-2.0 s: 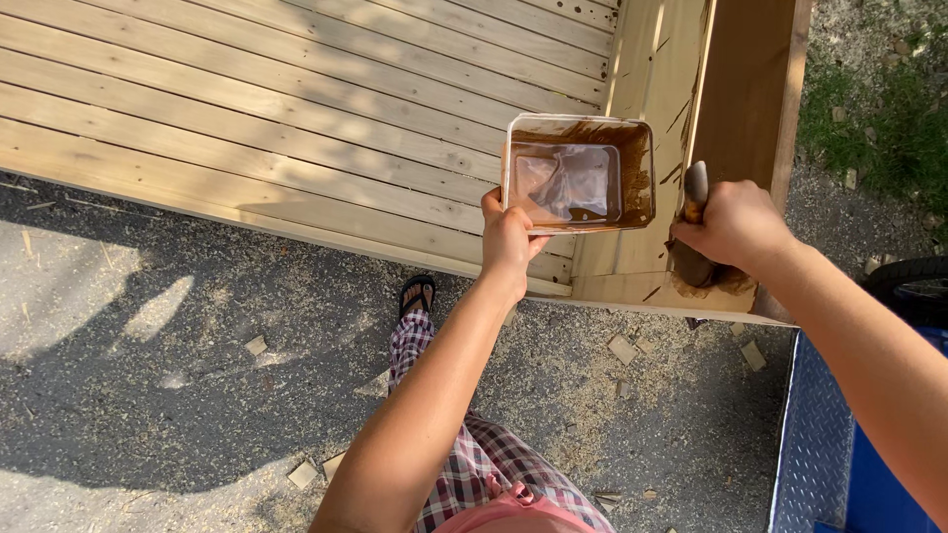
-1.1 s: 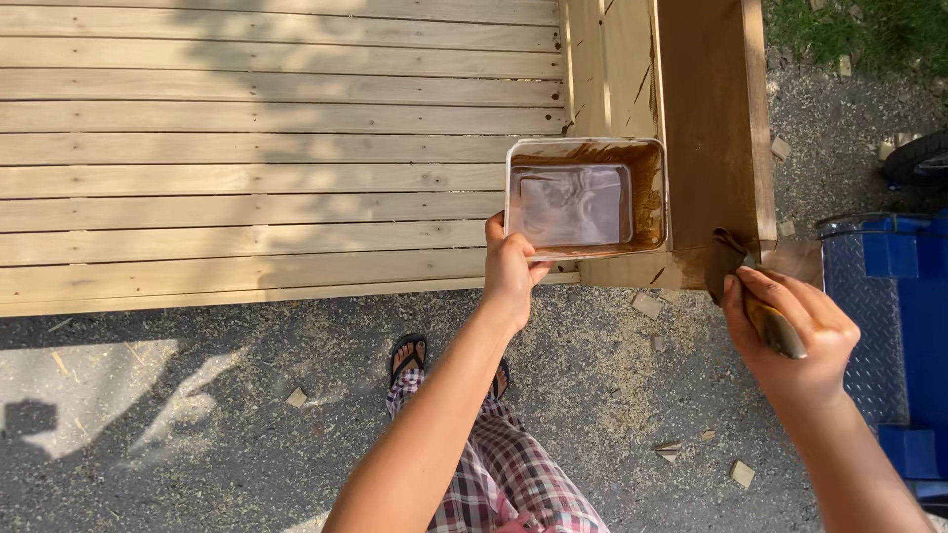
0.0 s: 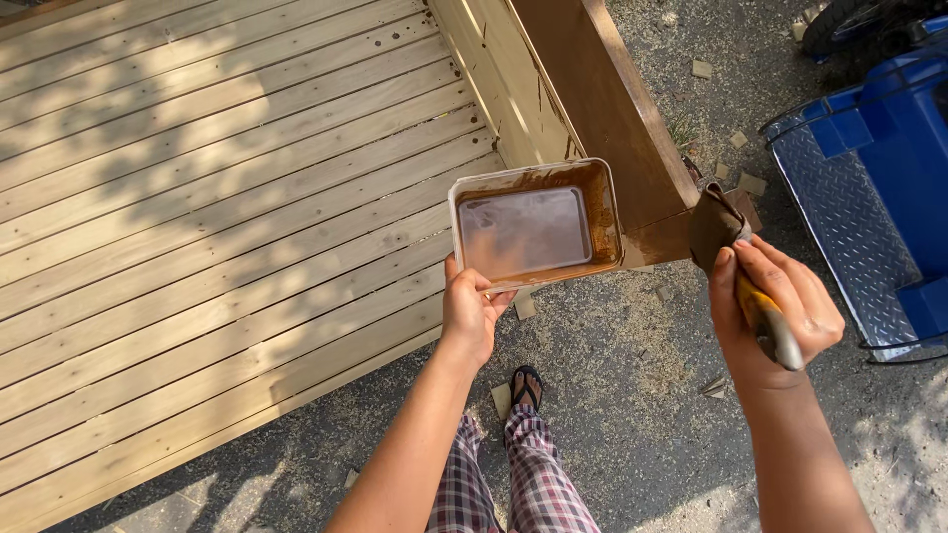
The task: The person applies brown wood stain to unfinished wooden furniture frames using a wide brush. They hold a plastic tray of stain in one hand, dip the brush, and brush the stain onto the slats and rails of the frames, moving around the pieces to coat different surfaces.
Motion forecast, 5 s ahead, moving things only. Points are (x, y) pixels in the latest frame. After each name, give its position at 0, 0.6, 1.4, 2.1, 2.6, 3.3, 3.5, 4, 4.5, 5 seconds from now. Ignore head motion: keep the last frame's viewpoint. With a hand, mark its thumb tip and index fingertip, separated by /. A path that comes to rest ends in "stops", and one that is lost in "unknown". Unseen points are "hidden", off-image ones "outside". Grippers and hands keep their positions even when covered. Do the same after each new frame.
clear plastic stain tray: (535, 225) (526, 219) (531, 216) (556, 197) (559, 105) (420, 94) (407, 71) outside outside outside
cloth-wrapped brush with yellow handle: (739, 274) (712, 288) (621, 283) (809, 248) (822, 180) (570, 40) outside outside outside outside
left hand: (484, 280)/(478, 250) (474, 274)/(469, 242) (476, 270)/(471, 234) (500, 248)/(501, 223) (519, 184)/(519, 157) (433, 171)/(403, 137) (434, 151)/(396, 121) (452, 40)/(408, 36) outside outside
right hand: (729, 252)/(737, 249) (709, 263)/(714, 263) (615, 273)/(619, 262) (796, 228)/(803, 225) (807, 163)/(810, 165) (556, 24)/(554, 24) outside outside outside outside

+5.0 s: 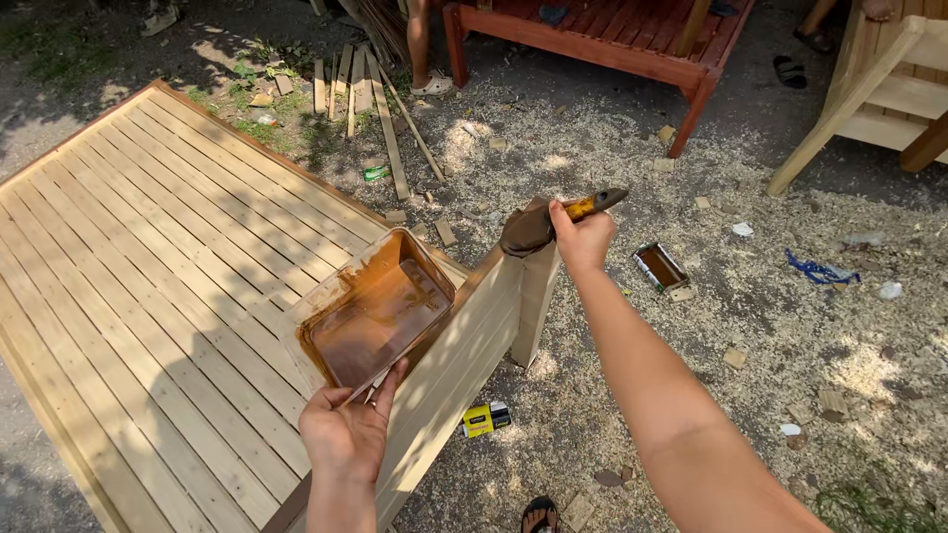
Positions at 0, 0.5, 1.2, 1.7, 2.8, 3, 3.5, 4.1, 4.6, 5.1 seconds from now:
clear plastic stain tray: (372, 314) (413, 323) (455, 396) (440, 424) (464, 454) (467, 456) (467, 456) (476, 465) hidden hidden
cloth-wrapped brush with yellow handle: (560, 218) (583, 173) (537, 268) (454, 374) (471, 417) (475, 424) (472, 430) (478, 402) (483, 333) (396, 316)
left hand: (342, 391)/(361, 359) (410, 394)/(409, 363) (468, 467)/(447, 445) (450, 475)/(425, 462) (463, 482)/(454, 473) (464, 483)/(459, 473) (463, 474)/(451, 480) (440, 471)/(424, 466) (403, 452)/(385, 440) (336, 426)/(268, 427)
right hand: (550, 195)/(559, 205) (575, 149)/(581, 153) (534, 255)/(522, 247) (436, 384)/(437, 372) (465, 427)/(458, 415) (464, 432)/(458, 422) (462, 438)/(456, 430) (471, 401)/(461, 394) (487, 331)/(475, 315) (382, 328)/(375, 299)

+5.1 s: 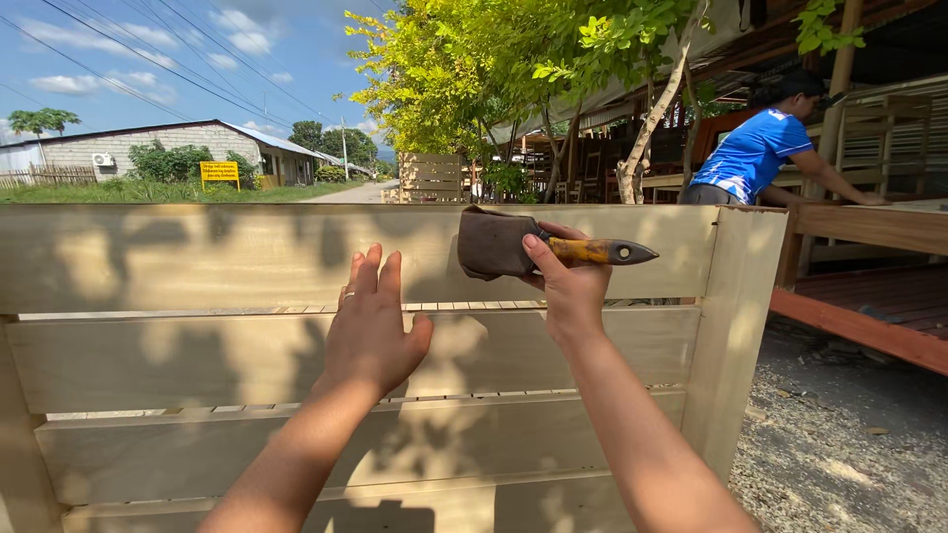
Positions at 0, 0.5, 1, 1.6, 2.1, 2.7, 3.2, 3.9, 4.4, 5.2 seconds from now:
cloth-wrapped brush with yellow handle: (545, 249) (706, 256) (557, 264) (680, 256) (692, 239) (699, 268) (625, 310) (729, 299) (463, 313) (581, 333)
left hand: (421, 318)/(391, 255) (457, 330)/(433, 267) (413, 339)/(389, 278) (442, 344)/(420, 283) (495, 347)/(476, 284) (527, 360)/(511, 296) (465, 368)/(442, 304) (452, 369)/(423, 308) (411, 385)/(372, 325) (421, 394)/(386, 331)
right hand: (528, 236)/(540, 221) (688, 236)/(709, 225) (546, 263)/(549, 231) (669, 259)/(670, 225) (679, 234)/(683, 205) (683, 262)/(690, 235) (606, 300)/(614, 273) (713, 288)/(723, 270) (446, 323)/(442, 286) (572, 331)/(569, 302)

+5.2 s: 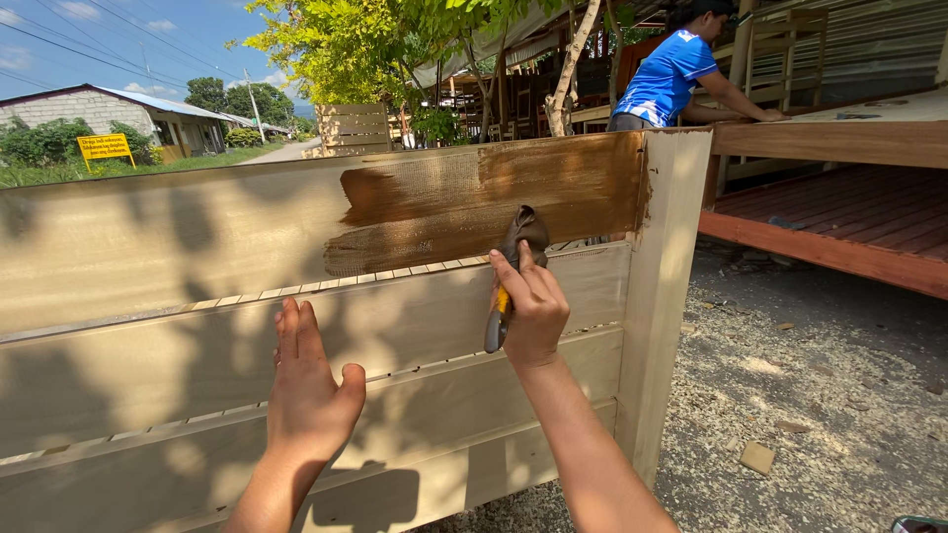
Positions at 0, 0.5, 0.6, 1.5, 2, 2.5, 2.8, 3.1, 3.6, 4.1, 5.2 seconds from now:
cloth-wrapped brush with yellow handle: (512, 274) (643, 278) (635, 257) (662, 206) (282, 220) (669, 134) (364, 218) (465, 186) (474, 245) (537, 248) outside
left hand: (351, 364)/(300, 302) (372, 363)/(326, 299) (363, 361)/(317, 298) (350, 349)/(299, 284) (335, 355)/(271, 292) (369, 347)/(316, 283) (354, 346)/(294, 281) (352, 336)/(296, 271) (338, 359)/(276, 295) (338, 394)/(275, 335) outside/(353, 519)
right hand: (503, 273)/(497, 242) (625, 266)/(614, 250) (630, 240)/(627, 220) (641, 192)/(645, 171) (265, 214)/(241, 182) (654, 118)/(664, 96) (360, 215)/(336, 171) (432, 162)/(440, 135) (456, 235)/(442, 196) (508, 229)/(518, 207) outside

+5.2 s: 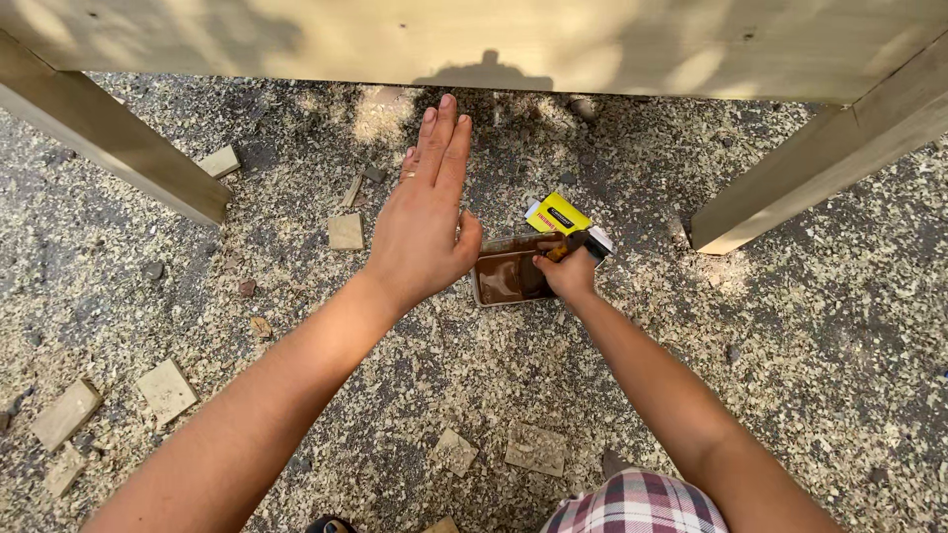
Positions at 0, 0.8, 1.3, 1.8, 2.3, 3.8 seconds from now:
cloth-wrapped brush with yellow handle: (560, 255) (686, 162) hidden hidden hidden hidden
left hand: (458, 214)/(459, 112) (390, 63)/outside unknown
right hand: (512, 232)/(529, 215) (704, 121)/(707, 82) unknown

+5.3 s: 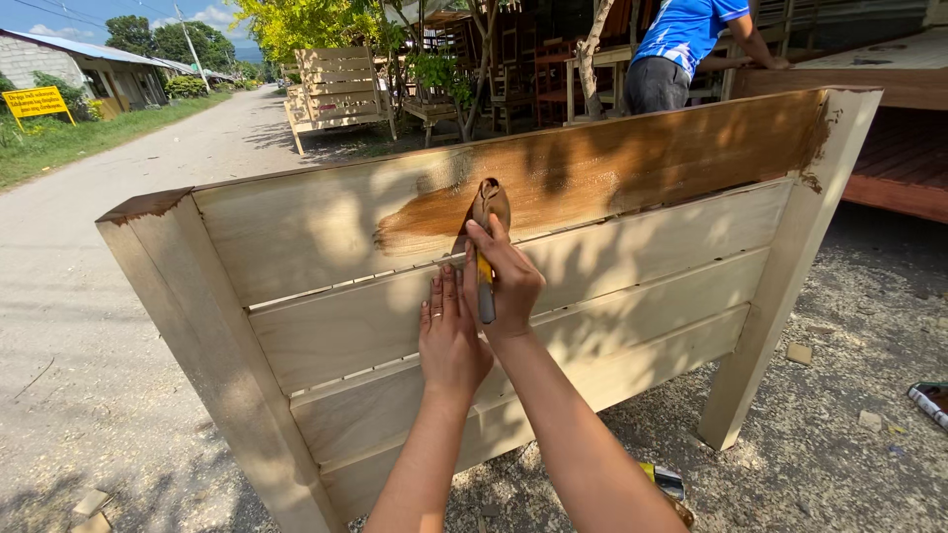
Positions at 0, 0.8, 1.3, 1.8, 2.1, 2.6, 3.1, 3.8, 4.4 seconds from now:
cloth-wrapped brush with yellow handle: (484, 246) (744, 205) (334, 243) (469, 166) (278, 185) (417, 182) (458, 239) (487, 253) (700, 452)
left hand: (479, 314)/(458, 245) (459, 330)/(447, 253) (466, 318)/(449, 241) (470, 308)/(440, 229) (450, 267)/(440, 200) (360, 329)/(298, 264) (336, 346)/(282, 279) (367, 347)/(322, 288) (543, 440)/(538, 379)
right hand: (472, 238)/(471, 207) (739, 171)/(755, 155) (296, 213)/(268, 159) (431, 136)/(441, 97) (211, 164)/(207, 122) (376, 159)/(385, 125) (440, 211)/(451, 186) (468, 246)/(474, 221) (672, 441)/(674, 425)

